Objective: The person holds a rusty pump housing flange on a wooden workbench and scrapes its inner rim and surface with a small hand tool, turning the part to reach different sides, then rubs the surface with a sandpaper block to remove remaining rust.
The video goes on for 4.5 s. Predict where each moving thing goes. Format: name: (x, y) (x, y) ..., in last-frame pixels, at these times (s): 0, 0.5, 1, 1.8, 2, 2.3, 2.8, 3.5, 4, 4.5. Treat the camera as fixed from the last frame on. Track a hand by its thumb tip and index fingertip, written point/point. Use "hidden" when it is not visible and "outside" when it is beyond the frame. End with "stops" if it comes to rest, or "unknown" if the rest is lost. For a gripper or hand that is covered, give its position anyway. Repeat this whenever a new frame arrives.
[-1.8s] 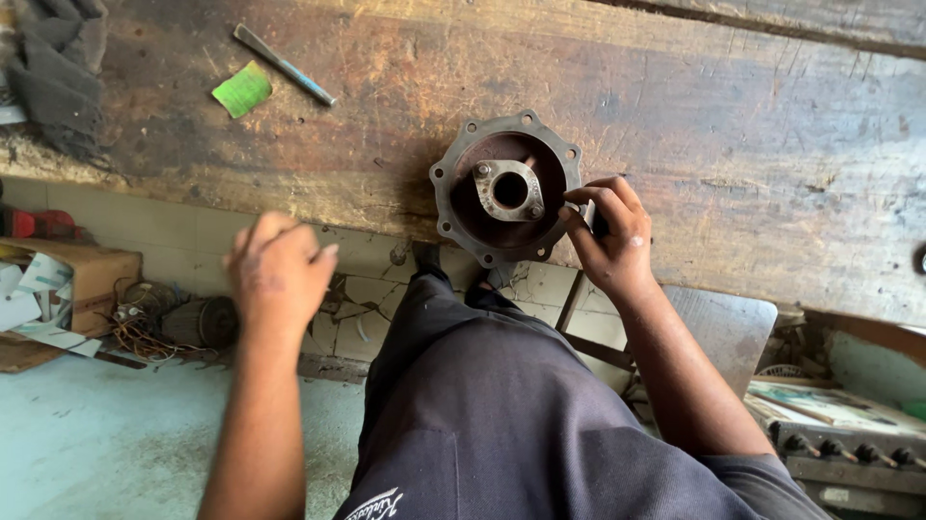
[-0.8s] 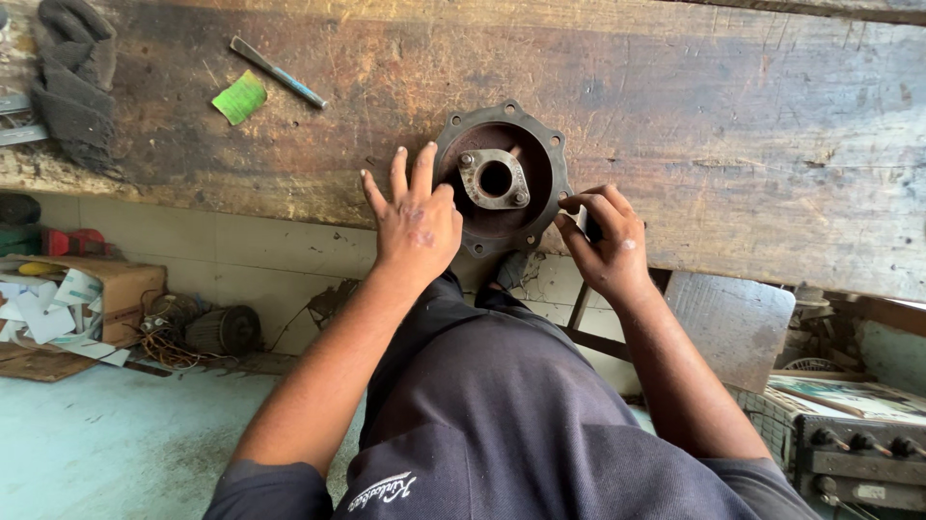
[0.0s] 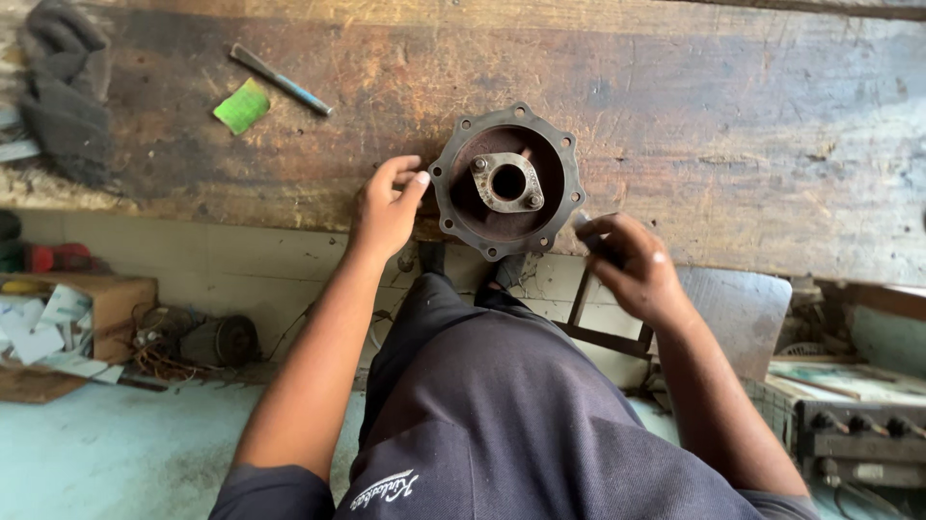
round rusty pump housing flange: (506, 182) (502, 194) (502, 199) (511, 199) (513, 199) (512, 200) (511, 199) (507, 196) stops
flat dark metal scraper blade: (592, 238) (539, 280) (505, 262) (524, 257) (526, 256) (516, 250) (540, 255) (531, 255) (522, 253) (514, 248)
left hand: (427, 172)/(420, 156) (448, 234)/(435, 235) (446, 245)/(438, 246) (464, 254)/(454, 268) (465, 254)/(456, 269) (466, 255)/(454, 268) (467, 253)/(456, 267) (465, 251)/(450, 264) stops
right hand: (589, 261)/(584, 232) (527, 298)/(527, 266) (507, 283)/(504, 253) (539, 280)/(522, 251) (537, 277)/(535, 246) (536, 265)/(523, 247) (556, 256)/(569, 253) (544, 256)/(556, 258) (532, 254)/(545, 250) (527, 255)/(537, 252)

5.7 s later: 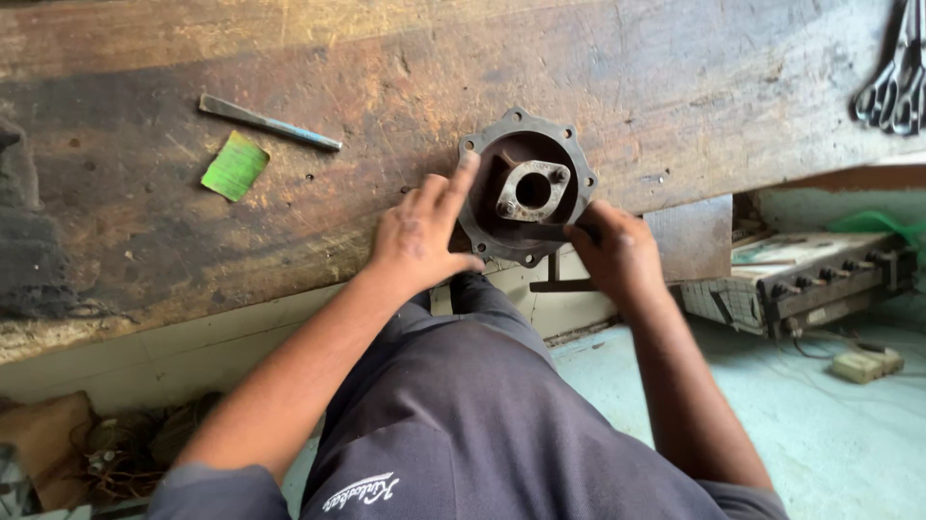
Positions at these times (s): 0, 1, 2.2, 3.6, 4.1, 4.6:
flat dark metal scraper blade: (554, 231) (567, 227) (568, 213) (560, 242) (565, 233) (544, 247)
left hand: (475, 276)/(458, 161) (493, 270)/(458, 191) (496, 267)/(463, 156) (495, 274)/(467, 156) (499, 270)/(478, 153) (510, 270)/(474, 156)
right hand: (559, 229)/(578, 229) (576, 224)/(595, 225) (569, 216)/(578, 200) (586, 246)/(576, 240) (579, 233)/(579, 222) (562, 255)/(564, 252)

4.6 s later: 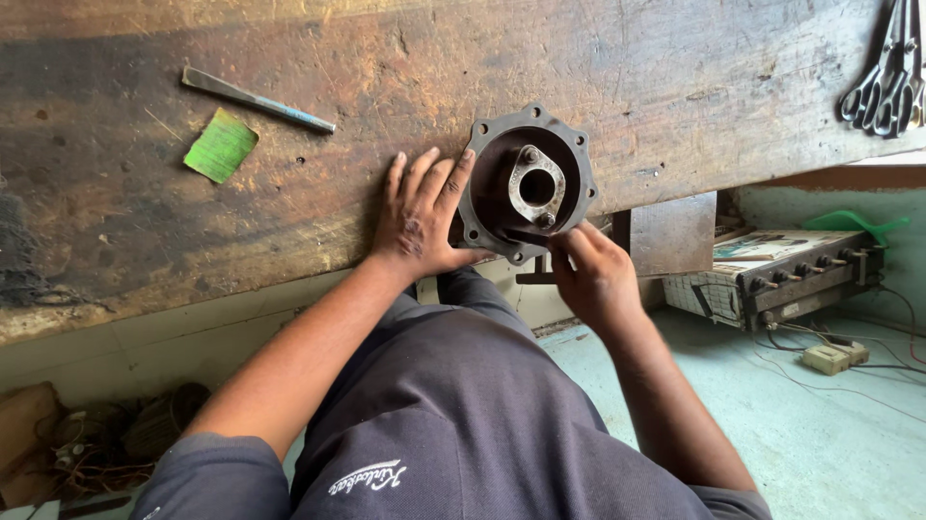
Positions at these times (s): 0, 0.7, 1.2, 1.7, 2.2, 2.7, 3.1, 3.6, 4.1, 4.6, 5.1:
round rusty pump housing flange: (527, 183) (530, 180) (528, 181) (527, 181) (526, 184) (526, 182) (526, 182) (523, 180) (505, 177) (476, 177) (473, 151)
flat dark metal scraper blade: (538, 238) (540, 232) (540, 233) (541, 231) (540, 232) (543, 231) (539, 230) (551, 229) (602, 201) (559, 189) (605, 142)
left hand: (504, 260)/(471, 143) (504, 265)/(474, 151) (502, 264)/(471, 150) (503, 262)/(472, 148) (505, 261)/(468, 146) (504, 258)/(469, 143) (506, 258)/(467, 143) (505, 261)/(464, 142) (463, 229)/(426, 201) (450, 210)/(431, 207) (438, 162)/(407, 148)
right hand: (556, 246)/(559, 244) (560, 236)/(574, 233) (558, 234)/(573, 230) (555, 234)/(569, 233) (549, 233)/(583, 229) (549, 230)/(583, 224) (557, 230)/(590, 211) (568, 232)/(596, 219) (605, 220)/(616, 203) (580, 196)/(582, 188) (619, 156)/(617, 141)

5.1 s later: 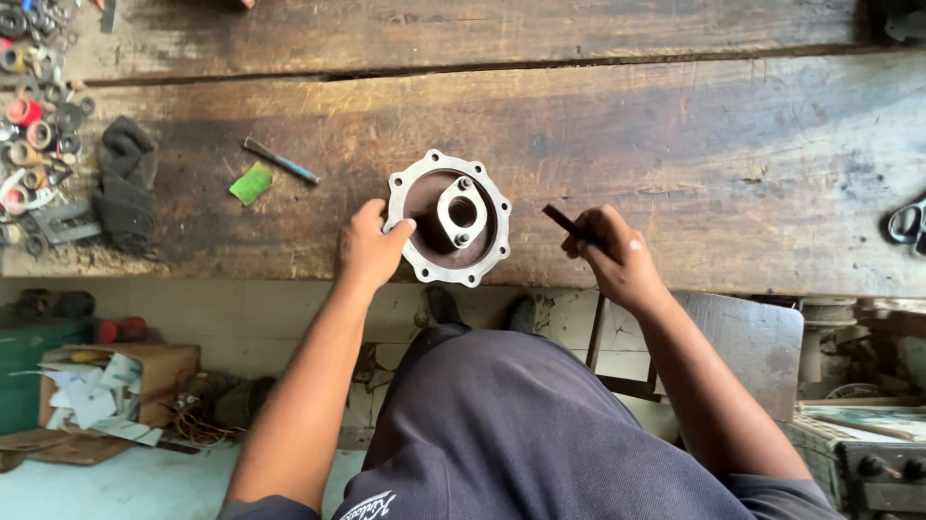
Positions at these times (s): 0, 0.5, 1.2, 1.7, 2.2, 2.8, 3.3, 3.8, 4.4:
flat dark metal scraper blade: (567, 225) (533, 248) (492, 222) (484, 243) (476, 252) (482, 248) (474, 263) (497, 275) (519, 280)
left hand: (411, 220)/(393, 207) (395, 206)/(372, 181) (402, 198)/(383, 173) (403, 211)/(385, 188) (402, 220)/(383, 196) (401, 219)/(382, 197) (401, 219)/(383, 196) (395, 222)/(374, 203) (416, 239)/(392, 213)
right hand: (583, 241)/(580, 226) (545, 261)/(533, 241) (493, 229)/(502, 221) (487, 250)/(499, 244) (479, 260)/(490, 249) (480, 260)/(488, 252) (474, 275)/(485, 265) (503, 285)/(502, 286) (497, 284)/(523, 300)

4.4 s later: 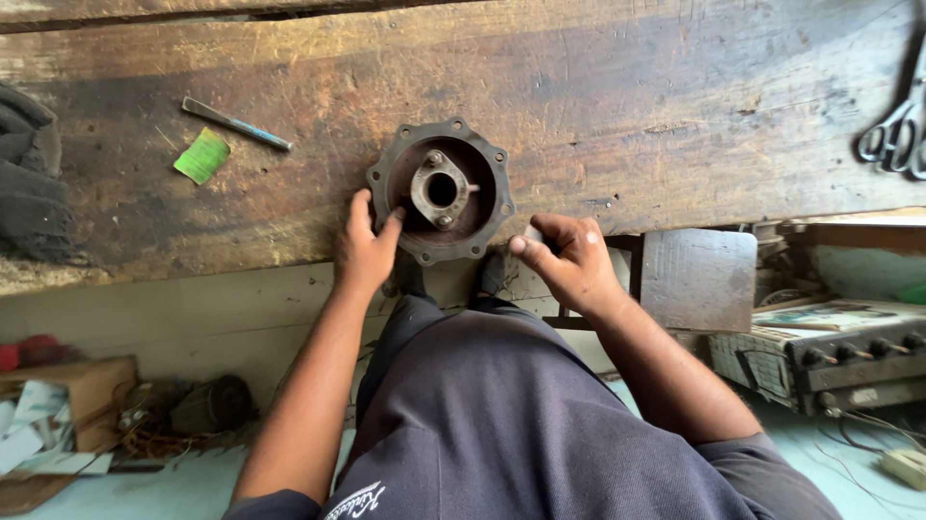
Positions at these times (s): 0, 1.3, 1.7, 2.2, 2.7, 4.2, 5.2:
round rusty pump housing flange: (440, 191) (458, 193) (462, 191) (461, 192) (464, 191) (367, 131) (445, 142)
flat dark metal scraper blade: (535, 235) (560, 224) (542, 204) (547, 205) (570, 214) (521, 207) (478, 193)
left hand: (405, 205)/(372, 178) (427, 269)/(424, 234) (432, 267)/(425, 238) (436, 268)/(430, 237) (437, 268)/(430, 236) (300, 88)/(304, 107) (437, 154)/(456, 89)
right hand: (514, 242)/(540, 256) (513, 226)/(545, 240) (497, 207)/(520, 205) (504, 210)/(520, 209) (533, 217)/(551, 224) (525, 218)/(524, 211) (481, 205)/(493, 194)

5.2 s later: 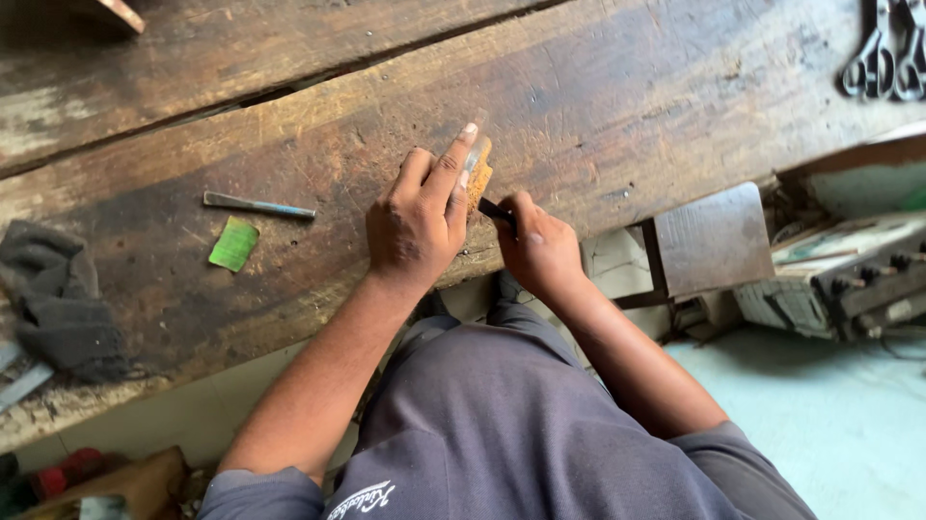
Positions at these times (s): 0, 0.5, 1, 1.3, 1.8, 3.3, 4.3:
round rusty pump housing flange: (466, 176) (467, 173) (473, 177) (474, 175) (467, 178) (465, 171) (445, 179)
flat dark metal scraper blade: (495, 212) (485, 206) (479, 219) (482, 214) (479, 202) (467, 217) hidden
left hand: (459, 188)/(468, 126) (456, 174)/(472, 117) (463, 176)/(485, 124) (461, 177)/(479, 122) (455, 170)/(473, 118) (449, 163)/(461, 112) (425, 140)/(429, 96)
right hand: (501, 223)/(510, 210) (482, 213)/(503, 215) (469, 226)/(491, 215) (479, 218)/(496, 214) (479, 210)/(492, 200) (463, 221)/(479, 217) (545, 259)/(549, 268)

